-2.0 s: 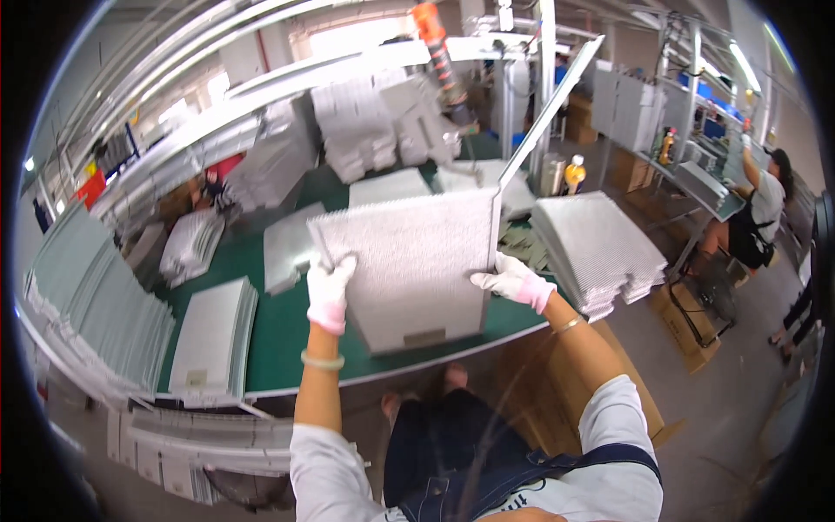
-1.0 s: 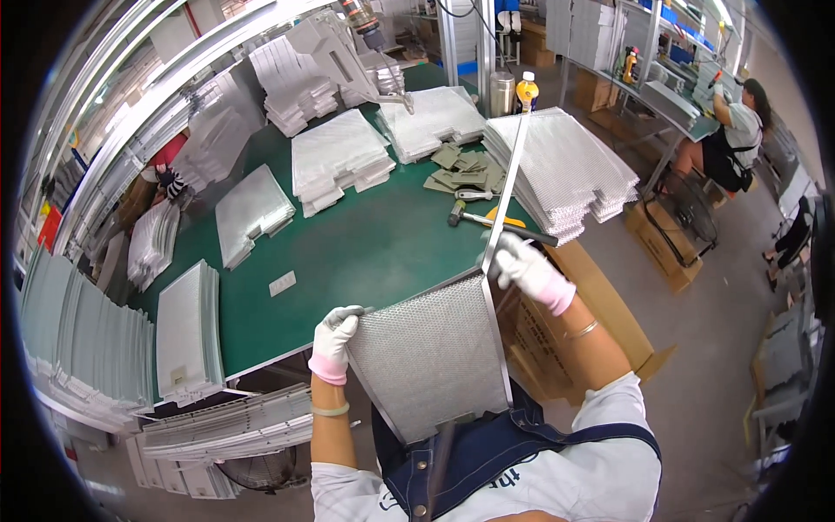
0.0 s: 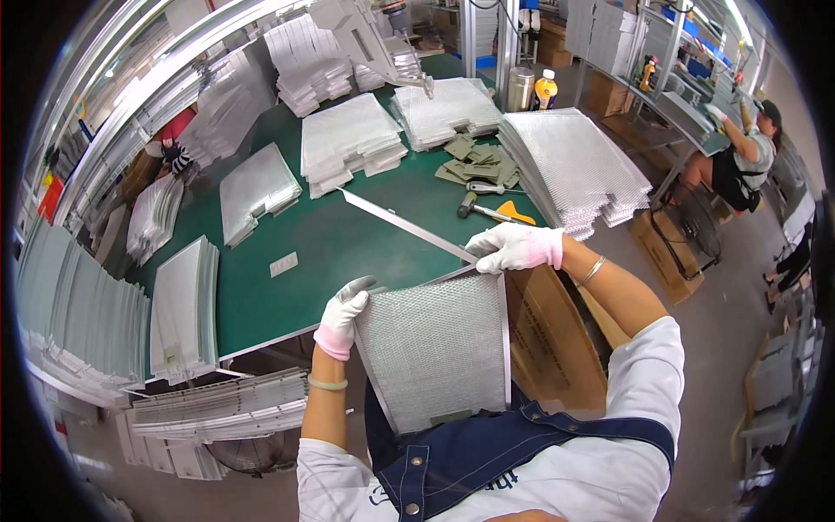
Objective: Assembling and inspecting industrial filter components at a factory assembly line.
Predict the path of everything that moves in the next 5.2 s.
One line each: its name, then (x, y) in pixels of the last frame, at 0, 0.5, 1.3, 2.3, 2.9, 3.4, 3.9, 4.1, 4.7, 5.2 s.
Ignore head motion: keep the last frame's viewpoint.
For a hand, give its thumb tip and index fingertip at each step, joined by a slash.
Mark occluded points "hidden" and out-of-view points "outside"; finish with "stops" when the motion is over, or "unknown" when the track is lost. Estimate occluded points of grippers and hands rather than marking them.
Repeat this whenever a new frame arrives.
left hand: (365, 292)/(372, 280) (363, 291)/(372, 260) (382, 283)/(392, 279) (373, 306)/(356, 286) (366, 303)/(355, 286) (365, 308)/(354, 287) (370, 308)/(357, 282) (370, 305)/(365, 284) (366, 310)/(366, 288) (369, 311)/(369, 290)
right hand: (481, 268)/(466, 262) (487, 275)/(472, 269) (444, 292)/(451, 282) (439, 292)/(449, 290) (440, 291)/(453, 288) (437, 293)/(449, 287) (440, 295)/(450, 286) (433, 294)/(443, 282) (412, 295)/(426, 289) (412, 295)/(427, 290)

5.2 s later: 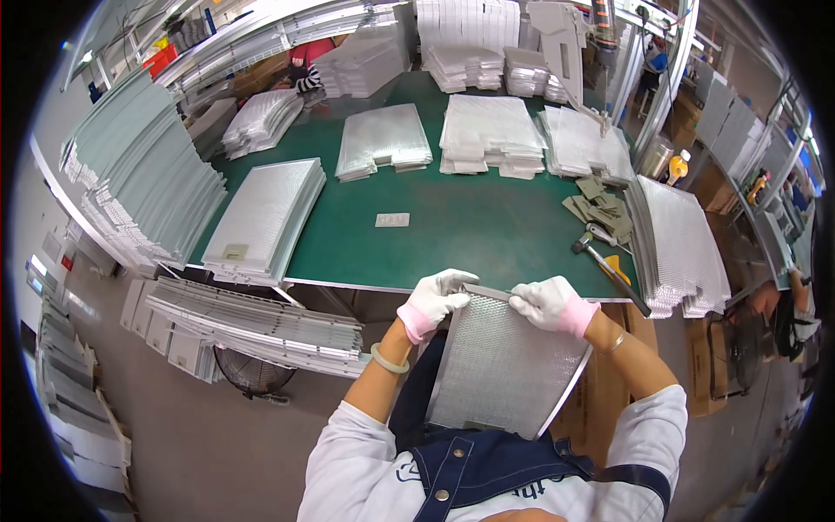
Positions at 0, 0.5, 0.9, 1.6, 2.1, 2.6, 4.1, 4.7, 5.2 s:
framed metal mesh filter panel: (506, 364) (502, 368) (458, 211) (448, 228) (445, 219) (438, 217) (442, 204) stops
small mallet with black handle: (608, 271) (608, 271) (608, 274) (608, 278) (597, 261) (569, 268) (621, 210) (575, 259) (578, 255)
orange power screwdriver with grey feeder: (583, 46) (583, 46) (583, 46) (583, 46) (583, 46) (583, 46) (583, 46) (583, 46) (592, 23)
left hand: (466, 300)/(474, 282) (473, 289)/(480, 281) (590, 205)/(596, 199) (555, 250)/(534, 227) (556, 237)/(532, 217) (548, 227)/(529, 208) (544, 215)/(533, 210) (544, 212)/(533, 208) (553, 213)/(542, 208)
right hand: (513, 303)/(526, 304) (517, 309)/(528, 305) (566, 239)/(567, 225) (570, 262)/(581, 255) (607, 245)/(587, 253) (589, 245)/(566, 254) (587, 199)/(596, 200) (571, 238)/(579, 228) outside

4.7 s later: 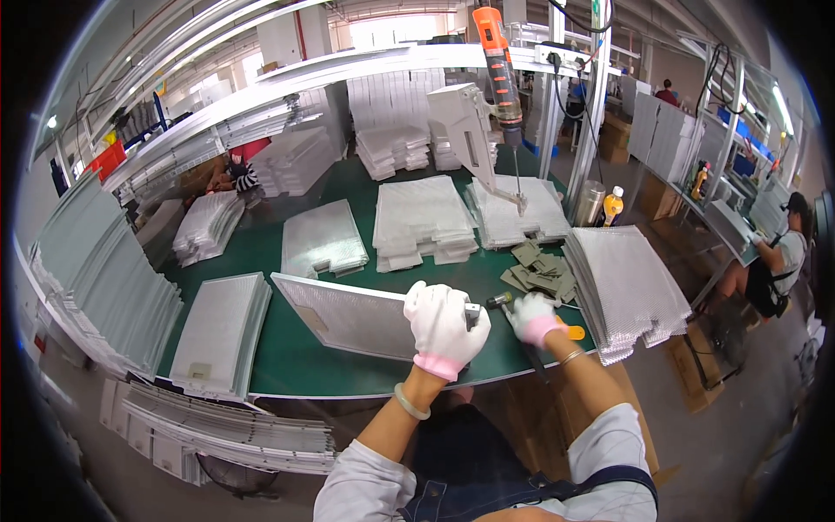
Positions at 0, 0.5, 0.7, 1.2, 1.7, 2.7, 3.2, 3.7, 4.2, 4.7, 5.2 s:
framed metal mesh filter panel: (372, 320) (372, 317) (369, 316) (375, 311) (372, 313) (376, 310) (377, 309) (376, 311) (378, 310) (383, 313) (420, 289)
orange power screwdriver with grey feeder: (489, 104) (493, 107) (485, 110) (474, 150) (459, 154) (476, 154) (475, 155) (472, 157) (472, 158) (539, 157) (573, 169)
left hand: (471, 309)/(459, 309) (481, 308)/(468, 307) (479, 300)/(462, 295) (481, 293)/(472, 283) (483, 289)/(471, 289) (480, 292)/(467, 288) (481, 293)/(468, 288) (481, 293)/(467, 287) (482, 295)/(470, 289) (322, 306)/(289, 281) (391, 242)/(381, 226)
right hand: (513, 309)/(519, 297) (473, 68)/(500, 46) (478, 74)/(486, 67) (467, 76)/(470, 94) (459, 80)/(459, 100) (460, 118)/(451, 121) (462, 122)/(450, 127) (459, 121)/(448, 124) (466, 128)/(452, 129) (528, 91)/(537, 109) (571, 76)/(577, 111)

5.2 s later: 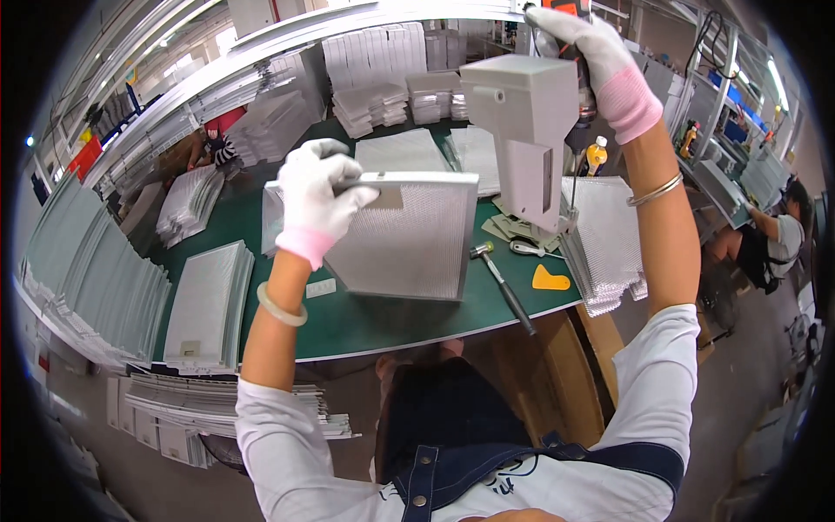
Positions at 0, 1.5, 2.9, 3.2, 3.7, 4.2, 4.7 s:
framed metal mesh filter panel: (398, 235) (477, 242) (477, 243) (476, 243) (478, 246) (471, 243) (378, 218)
orange power screwdriver with grey feeder: (548, 104) (426, 29) (427, 27) (433, 30) (435, 34) (539, 50) (448, 47)
left hand: (367, 189)/(355, 174) (446, 185)/(429, 180) (463, 187)/(436, 178) (463, 190)/(429, 185) (465, 193)/(436, 185) (471, 191)/(459, 176) (294, 214)/(291, 210)
right hand: (543, 12)/(552, 48) outside outside outside outside outside (555, 197)/(561, 185)

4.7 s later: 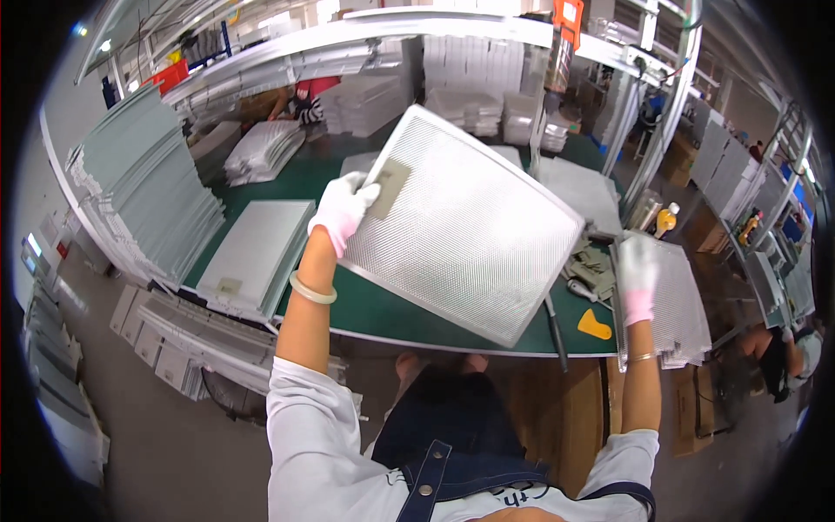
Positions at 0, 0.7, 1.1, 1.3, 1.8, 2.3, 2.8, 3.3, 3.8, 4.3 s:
framed metal mesh filter panel: (457, 224) (427, 290) (427, 290) (427, 290) (423, 290) (423, 293) (433, 293) (432, 297) (427, 298) (414, 296)
small mallet with black handle: (552, 320) (471, 309) (390, 324) (384, 318) (399, 243) (394, 249) (516, 263) (531, 261) (535, 342) (508, 326)
left hand: (376, 197)/(373, 192) (357, 293)/(352, 290) (351, 294)/(359, 293) (352, 293)/(360, 294) (376, 304)/(358, 288) (369, 306)/(353, 290) (363, 306)/(349, 289) (358, 302)/(347, 287) (352, 301)/(343, 288) (344, 291)/(336, 288)
right hand: (616, 250)/(623, 240) (474, 316)/(473, 316) (385, 331)/(393, 331) (381, 321)/(390, 323) (401, 243)/(410, 248) (392, 247)/(402, 253) (512, 255)/(518, 261) (522, 262)/(526, 270) (521, 343)/(527, 347) (504, 322)/(502, 327)

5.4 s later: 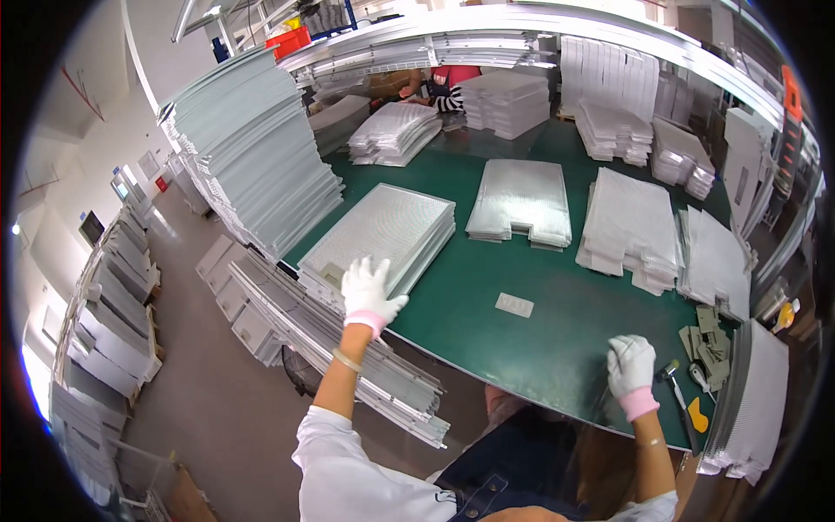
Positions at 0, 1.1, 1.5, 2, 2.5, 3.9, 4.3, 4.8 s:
notched metal mesh sheet: (522, 200) (522, 197) (527, 176) (588, 340) (599, 340) stops
notched metal mesh sheet: (631, 222) (631, 222) (631, 222) (631, 222) (631, 222) (634, 229) (590, 339) (582, 346)
left hand: (398, 292)/(380, 259) (488, 217)/(483, 212) (485, 201)/(469, 196) (532, 373)/(522, 337) (552, 266)/(539, 243) (545, 234)/(565, 242) (530, 353)/(522, 324) (527, 361)/(518, 332)
right hand: (613, 355)/(616, 342) (557, 205)/(570, 204) (564, 191)/(564, 184) (614, 404)/(642, 378) (689, 313)/(696, 300) (687, 293)/(685, 271) (628, 390)/(640, 370) (622, 393)/(634, 374)

